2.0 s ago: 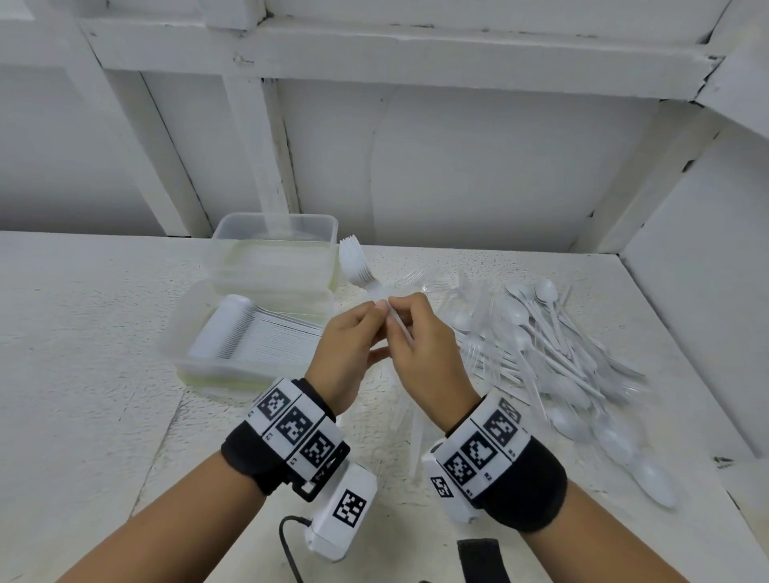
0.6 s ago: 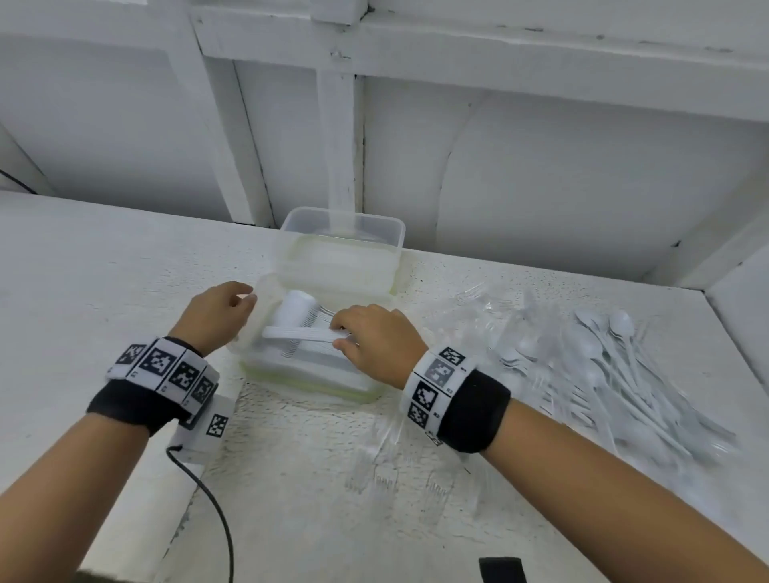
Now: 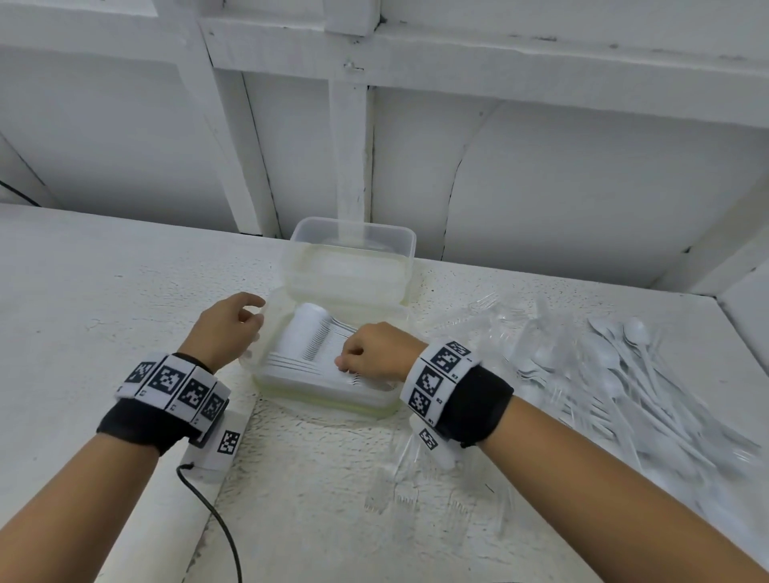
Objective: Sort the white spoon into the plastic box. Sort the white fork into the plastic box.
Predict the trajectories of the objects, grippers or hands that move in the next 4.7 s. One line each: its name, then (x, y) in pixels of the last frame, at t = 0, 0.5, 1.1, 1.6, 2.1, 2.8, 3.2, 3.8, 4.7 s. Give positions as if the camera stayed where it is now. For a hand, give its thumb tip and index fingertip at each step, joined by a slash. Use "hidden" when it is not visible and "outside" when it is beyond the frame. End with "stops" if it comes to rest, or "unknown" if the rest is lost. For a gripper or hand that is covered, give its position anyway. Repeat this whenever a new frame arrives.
stack of white plastic spoons: hidden hidden hidden hidden hidden hidden (529, 372) (494, 355) (586, 307)
left hand: (258, 314)/(263, 303) (258, 314)/(263, 302) (258, 312)/(262, 301) (397, 305)/(409, 300) (541, 408)/(535, 390) (535, 394)/(512, 393) (503, 348)/(495, 354) (488, 295)/(491, 305) (590, 317)/(587, 317)
right hand: (335, 356)/(344, 369) (325, 344)/(333, 372) (325, 335)/(331, 361) (480, 312)/(462, 326) (596, 425)/(580, 427) (633, 405)/(618, 418) (680, 360)/(672, 382) (661, 381)/(667, 395) (646, 354)/(666, 365)

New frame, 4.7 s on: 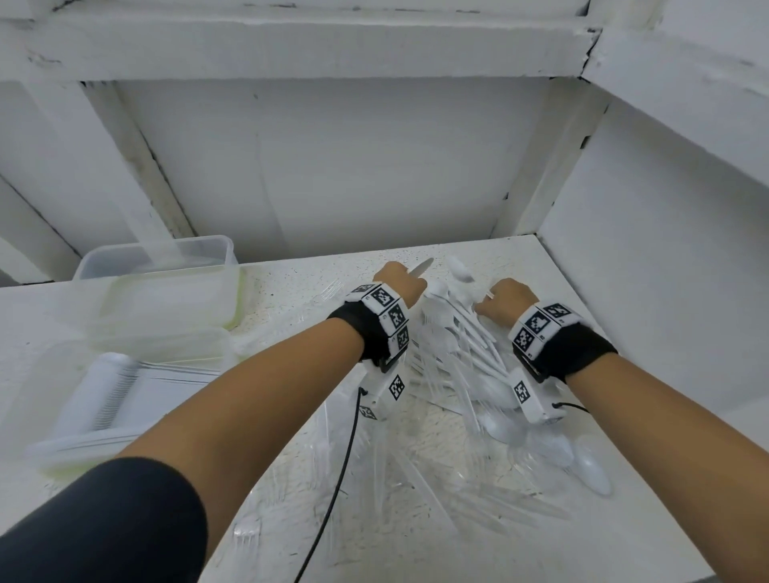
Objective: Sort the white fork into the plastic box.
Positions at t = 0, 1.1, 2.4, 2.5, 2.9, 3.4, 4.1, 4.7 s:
stack of white plastic spoons: (408, 276) (399, 268) (422, 278) (430, 286) (429, 293) (420, 290) (353, 293) (290, 366)
bunch of white plastic spoons: (478, 288) (484, 268) (479, 264) (484, 263) (488, 271) (476, 265) (413, 286) (351, 345)
left hand: (416, 284)/(408, 287) (412, 268)/(413, 258) (443, 291)/(426, 295) (432, 298)/(422, 297) (424, 296)/(420, 303) (411, 284)/(409, 295) (362, 304)/(371, 316) (315, 352)/(313, 380)
right hand: (474, 304)/(489, 310) (498, 287)/(490, 292) (483, 289)/(472, 291) (486, 279)/(474, 286) (489, 284)/(480, 295) (479, 283)/(470, 294) (408, 301)/(410, 312) (330, 383)/(349, 394)

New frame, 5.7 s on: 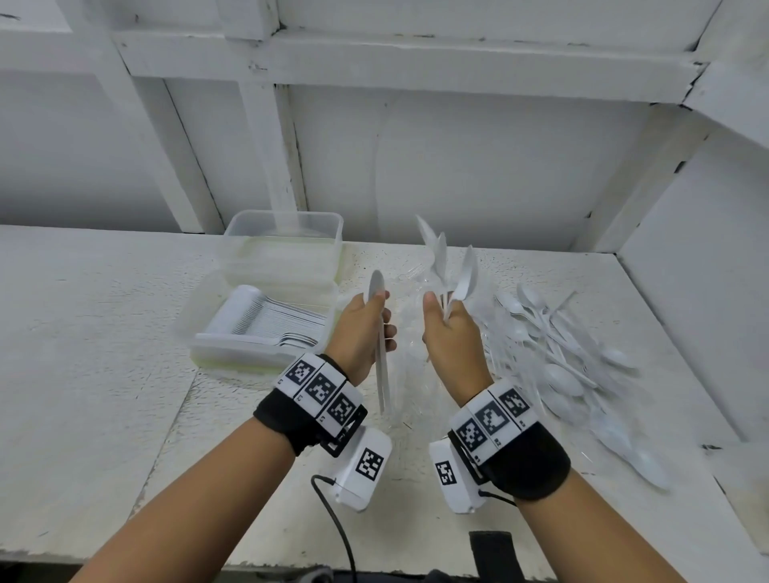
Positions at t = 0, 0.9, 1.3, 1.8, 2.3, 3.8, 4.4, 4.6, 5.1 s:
stack of white plastic spoons: (380, 337) (364, 319) (360, 321) (387, 333) (379, 331) (354, 347) (299, 328) (263, 300) (241, 315)
bunch of white plastic spoons: (445, 288) (425, 323) (431, 310) (419, 304) (423, 283) hidden hidden hidden hidden
left hand: (382, 288)/(391, 295) (372, 273)/(383, 282) (374, 264)/(367, 281) (378, 268)/(391, 284) (368, 264)/(383, 282) (376, 348)/(376, 330) (295, 332)/(289, 344) (247, 285)/(256, 292) (194, 287)/(201, 292)
right hand: (428, 289)/(428, 313) (408, 316)/(387, 344) (413, 308)/(423, 289) (399, 304)/(384, 291) (430, 286)/(416, 290) (373, 289)/(381, 302) (316, 333)/(319, 328) (291, 306)/(297, 298) (263, 317)/(263, 306)

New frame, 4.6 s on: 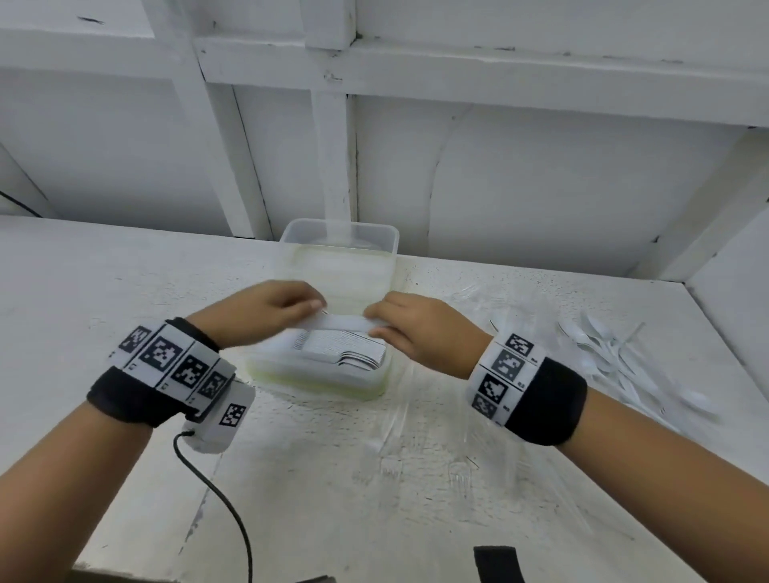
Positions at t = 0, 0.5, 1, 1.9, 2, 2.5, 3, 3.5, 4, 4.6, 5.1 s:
stack of white plastic spoons: (341, 322) (306, 332) (304, 349) (326, 348) stops
stack of white plastic spoons: hidden hidden hidden hidden hidden hidden hidden (581, 323) (573, 286) (547, 298) (534, 309)
bunch of white plastic spoons: hidden hidden hidden hidden hidden hidden (597, 324) (627, 331) (666, 296) (609, 329) (625, 300)
left hand: (317, 302)/(324, 310) (254, 298)/(258, 302) (256, 297)/(259, 301) (319, 258)/(328, 257) (373, 261)/(384, 264) (542, 308)/(539, 311) (579, 319)/(570, 312) (572, 314)/(571, 316) (557, 249)/(559, 251) (558, 291)/(549, 311) (560, 308)/(540, 314)
right hand: (365, 329)/(365, 317) (324, 333)/(321, 321) (327, 341)/(326, 345) (405, 297)/(393, 298) (447, 301)/(435, 302) (594, 328)/(580, 333) (599, 325)/(598, 313) (618, 319)/(626, 329) (676, 263)/(663, 264) (600, 339)/(611, 336) (613, 310)/(615, 318)

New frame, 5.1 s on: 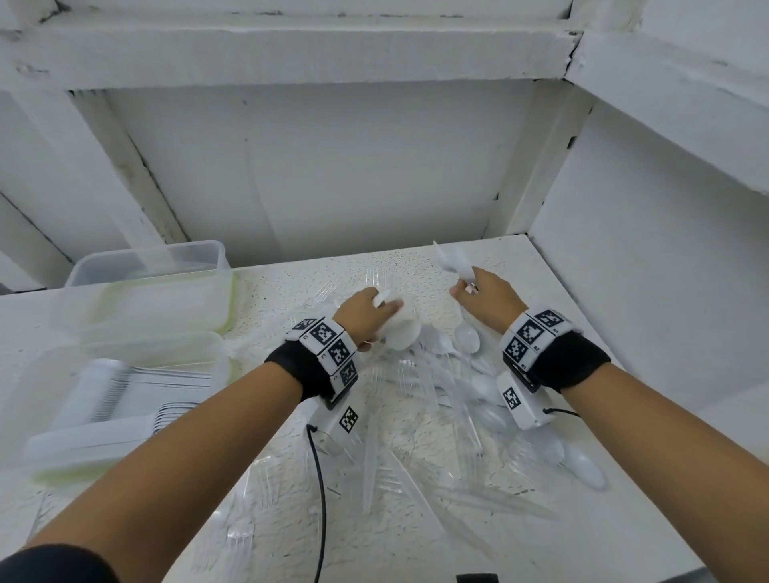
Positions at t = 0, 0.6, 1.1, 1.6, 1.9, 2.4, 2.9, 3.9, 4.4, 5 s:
stack of white plastic spoons: (379, 303) (378, 319) (372, 310) (423, 293) (428, 298) (403, 268) (303, 307) (264, 367) (265, 404) (267, 411)
bunch of white plastic spoons: (463, 272) (446, 305) (455, 266) (491, 261) (499, 275) (465, 268) (375, 299) (338, 334) (292, 347) (282, 374)
left hand: (402, 296)/(388, 305) (386, 324)/(376, 328) (376, 308)/(381, 322) (424, 300)/(412, 303) (428, 311)/(414, 311) (421, 276)/(410, 280) (355, 299)/(323, 307) (275, 341)/(296, 331) (239, 324)/(286, 331) (267, 361)/(278, 342)
right hand: (454, 284)/(458, 291) (448, 313)/(453, 319) (455, 264)/(458, 270) (480, 255)/(476, 263) (487, 289)/(485, 291) (460, 271)/(458, 284) (364, 315)/(360, 310) (321, 320)/(320, 337) (271, 342)/(275, 349) (256, 369)/(279, 346)

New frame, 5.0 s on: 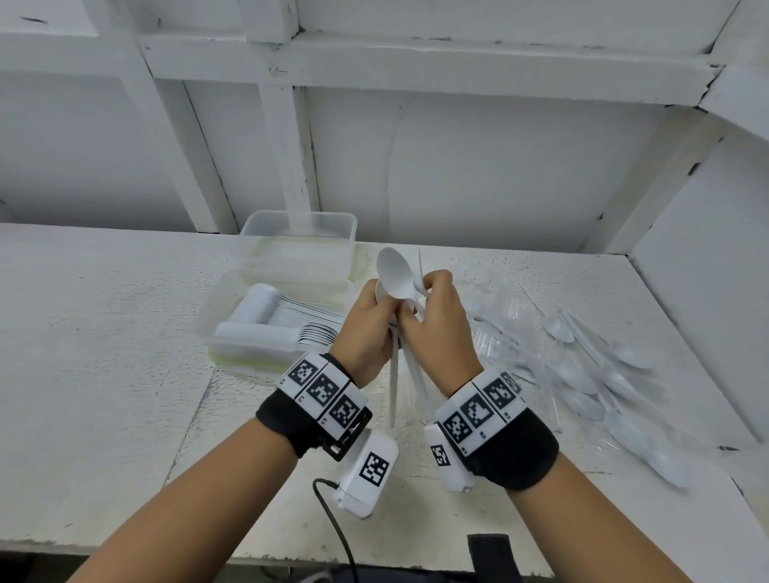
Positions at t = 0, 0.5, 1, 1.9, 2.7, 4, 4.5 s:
stack of white plastic spoons: (394, 337) (378, 338) (386, 314) (395, 317) (384, 282) (287, 288) (272, 311)
left hand: (404, 295)/(409, 287) (377, 302)/(397, 281) (383, 283)/(397, 282) (373, 273)/(386, 278) (395, 290)/(403, 307) (216, 257)/(217, 259) (214, 286)/(220, 277)
right hand: (398, 298)/(417, 285) (407, 297)/(406, 293) (387, 314)/(382, 309) (390, 320)/(375, 296) (398, 298)/(390, 292) (302, 289)/(306, 282) (286, 309)/(291, 304)

